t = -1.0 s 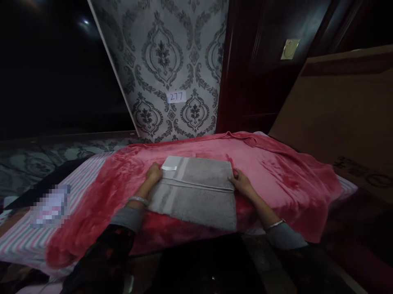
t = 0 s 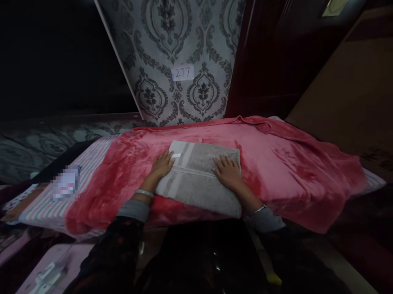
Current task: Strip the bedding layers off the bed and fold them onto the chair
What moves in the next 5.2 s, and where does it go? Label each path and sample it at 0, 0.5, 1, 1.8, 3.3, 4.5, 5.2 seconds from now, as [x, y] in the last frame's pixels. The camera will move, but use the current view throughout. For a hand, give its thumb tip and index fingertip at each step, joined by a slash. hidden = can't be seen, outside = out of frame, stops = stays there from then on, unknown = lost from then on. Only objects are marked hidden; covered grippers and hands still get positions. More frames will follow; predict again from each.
folded gray towel with light stripes: [200, 176] [200, 176] [200, 176] [200, 166] [198, 168] stops
left hand: [174, 160]/[172, 152] [158, 169]/[164, 161] [161, 167]/[168, 162] [167, 144]/[167, 149] [181, 155]/[181, 149] [183, 157]/[181, 150] [189, 178]/[188, 166]
right hand: [213, 169]/[214, 159] [246, 193]/[234, 175] [240, 195]/[229, 179] [237, 142]/[231, 148] [197, 153]/[199, 146] [230, 175]/[233, 163] [229, 185]/[230, 172]

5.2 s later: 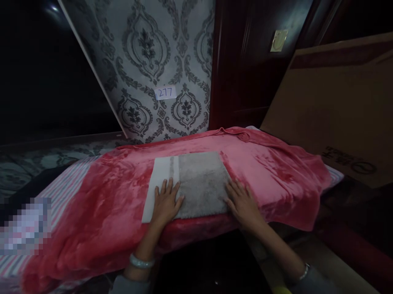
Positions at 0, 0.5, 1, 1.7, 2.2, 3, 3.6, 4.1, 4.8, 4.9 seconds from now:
left hand: [181, 196]/[179, 183] [180, 197]/[179, 184] [172, 174]/[171, 166] [169, 172]/[167, 166] [154, 178]/[155, 181] [157, 150]/[156, 150] [183, 162]/[180, 156] [184, 161]/[180, 155] [184, 155]/[181, 152] [183, 156]/[180, 153]
right hand: [222, 197]/[221, 184] [188, 177]/[186, 167] [182, 165]/[180, 158] [218, 164]/[220, 155] [220, 168]/[219, 166] [225, 168]/[227, 151] [217, 196]/[217, 184] [228, 203]/[232, 192] [224, 200]/[223, 194] [224, 198]/[224, 192]

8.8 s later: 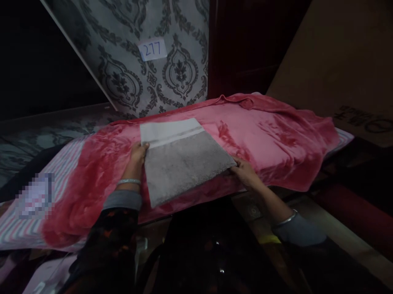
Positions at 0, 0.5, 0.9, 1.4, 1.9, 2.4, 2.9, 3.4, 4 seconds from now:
folded gray towel with light stripes: [182, 158] [183, 161] [178, 145] [177, 150] stops
left hand: [152, 142]/[148, 142] [153, 144]/[149, 145] [150, 137]/[146, 134] [180, 163]/[179, 151] [155, 172]/[152, 164] [149, 175]/[148, 167] [180, 180]/[184, 167] [171, 174]/[181, 161] [179, 185]/[187, 173]

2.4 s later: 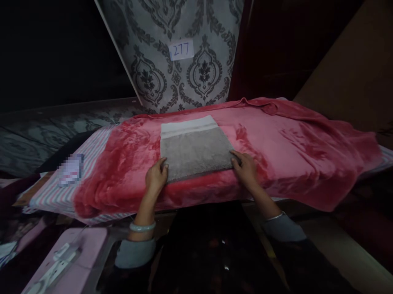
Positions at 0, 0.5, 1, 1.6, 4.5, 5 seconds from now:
folded gray towel with light stripes: [195, 147] [195, 147] [195, 147] [195, 147] [211, 141] [231, 112]
left hand: [164, 166]/[163, 158] [192, 175]/[197, 163] [186, 168]/[196, 157] [192, 179]/[201, 169] unknown
right hand: [233, 159]/[230, 152] [212, 173]/[205, 161] [205, 162]/[195, 155] [217, 182]/[208, 176] [245, 138]/[246, 133] [251, 138]/[258, 129]

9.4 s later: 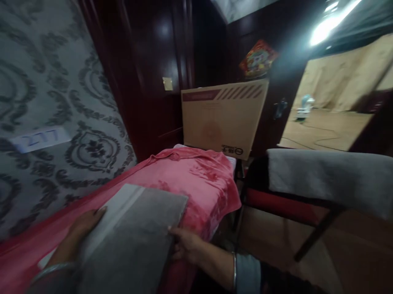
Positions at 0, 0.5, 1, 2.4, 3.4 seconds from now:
folded gray towel with light stripes: [126, 237] [145, 195] [216, 161] [336, 170] [331, 166]
right hand: [166, 229]/[165, 234] [161, 228]/[166, 216] [274, 204]/[261, 192] [369, 190]/[360, 194] outside

